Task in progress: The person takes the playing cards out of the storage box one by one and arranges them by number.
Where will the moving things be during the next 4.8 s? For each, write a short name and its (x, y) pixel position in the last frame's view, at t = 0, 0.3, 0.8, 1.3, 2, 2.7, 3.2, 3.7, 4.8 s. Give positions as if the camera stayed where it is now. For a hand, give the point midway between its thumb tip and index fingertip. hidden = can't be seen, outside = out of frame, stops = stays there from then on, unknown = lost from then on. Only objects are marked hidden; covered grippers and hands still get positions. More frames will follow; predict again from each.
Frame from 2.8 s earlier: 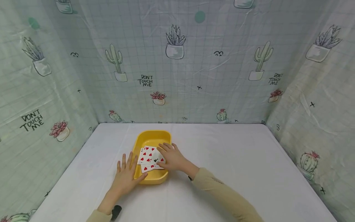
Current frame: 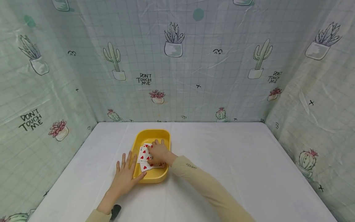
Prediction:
six of hearts card: (148, 152) (148, 152) (148, 149) (149, 148) (159, 146) (172, 142) (181, 140) (185, 139) (181, 141)
right hand: (146, 156) (147, 155) (147, 152) (149, 150) (159, 147) (172, 143) (182, 141) (186, 141) (181, 142)

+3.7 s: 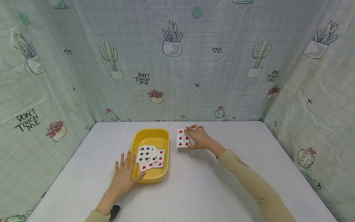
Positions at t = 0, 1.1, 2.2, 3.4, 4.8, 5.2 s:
right hand: (185, 140) (180, 141) (181, 142) (179, 140) (157, 146) (150, 154)

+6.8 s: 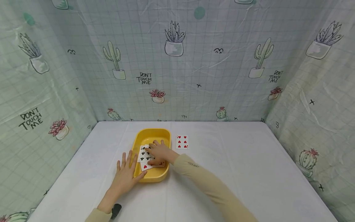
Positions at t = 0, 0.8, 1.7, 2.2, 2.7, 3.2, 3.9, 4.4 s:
six of clubs card: (146, 153) (146, 154) (148, 154) (147, 154) (149, 152) (152, 152) (159, 150) (172, 144)
right hand: (144, 157) (145, 158) (146, 157) (145, 156) (147, 154) (150, 153) (159, 150) (172, 145)

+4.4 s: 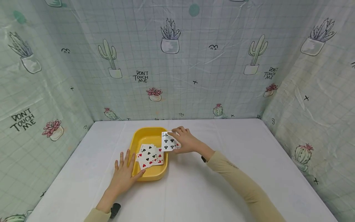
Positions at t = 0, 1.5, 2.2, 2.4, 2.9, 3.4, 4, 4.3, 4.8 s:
six of clubs card: (169, 141) (196, 132) (194, 137) stops
right hand: (169, 142) (195, 133) (194, 137) (194, 137) (194, 138) (194, 136) (185, 137) (179, 138) (165, 142)

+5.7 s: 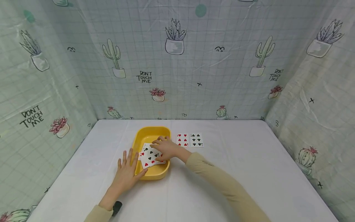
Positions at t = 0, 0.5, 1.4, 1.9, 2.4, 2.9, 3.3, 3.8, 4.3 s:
five of spades card: (151, 152) (151, 152) (151, 153) (150, 154) (150, 153) (151, 152) (154, 150) (161, 147) (171, 148)
right hand: (151, 153) (148, 156) (147, 157) (148, 157) (149, 155) (149, 153) (153, 150) (159, 148) (169, 148)

